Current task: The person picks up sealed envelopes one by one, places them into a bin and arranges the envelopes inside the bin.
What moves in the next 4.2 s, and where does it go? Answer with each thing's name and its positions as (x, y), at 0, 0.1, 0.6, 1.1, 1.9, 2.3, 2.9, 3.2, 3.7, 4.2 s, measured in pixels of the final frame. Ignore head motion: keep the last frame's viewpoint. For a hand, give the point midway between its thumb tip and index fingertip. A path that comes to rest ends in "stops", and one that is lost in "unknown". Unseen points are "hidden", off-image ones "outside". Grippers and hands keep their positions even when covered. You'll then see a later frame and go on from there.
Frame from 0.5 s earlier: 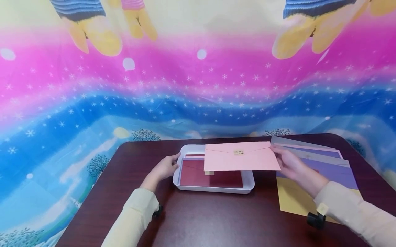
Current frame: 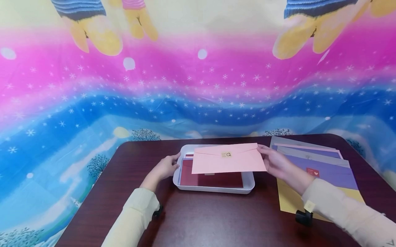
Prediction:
pink envelope with gold sticker: (228, 158) (225, 159) (213, 163) (211, 168) (210, 169) (210, 168) (210, 172) stops
right hand: (257, 147) (254, 147) (243, 153) (238, 155) (243, 156) (244, 154) (243, 152) (243, 151) (250, 145) (268, 138)

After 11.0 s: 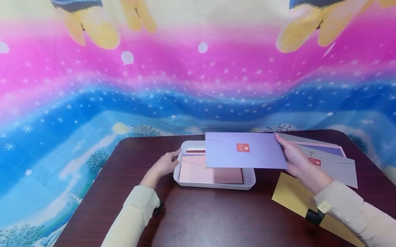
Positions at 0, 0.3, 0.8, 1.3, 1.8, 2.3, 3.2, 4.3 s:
purple envelope with red heart sticker: hidden (233, 154) (222, 158) (215, 161) (212, 164) (211, 164) (209, 168) (209, 168)

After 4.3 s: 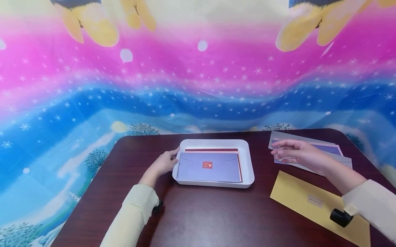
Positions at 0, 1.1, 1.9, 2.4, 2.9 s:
yellow envelope with beige sticker: (316, 204) (315, 204) (305, 195) (303, 192) (302, 189)
right hand: (277, 150) (306, 189) (317, 188) unknown

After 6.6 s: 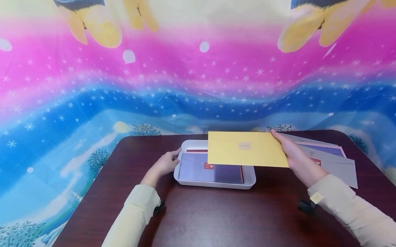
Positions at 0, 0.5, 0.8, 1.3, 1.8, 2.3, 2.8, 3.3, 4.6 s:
yellow envelope with beige sticker: hidden (236, 153) (227, 158) (218, 163) (214, 163) (213, 165) (211, 169) stops

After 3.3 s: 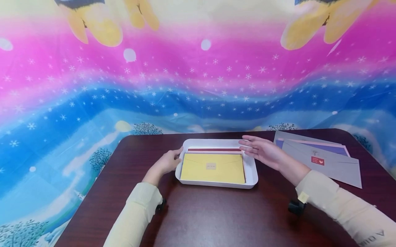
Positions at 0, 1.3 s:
right hand: (248, 139) (287, 129)

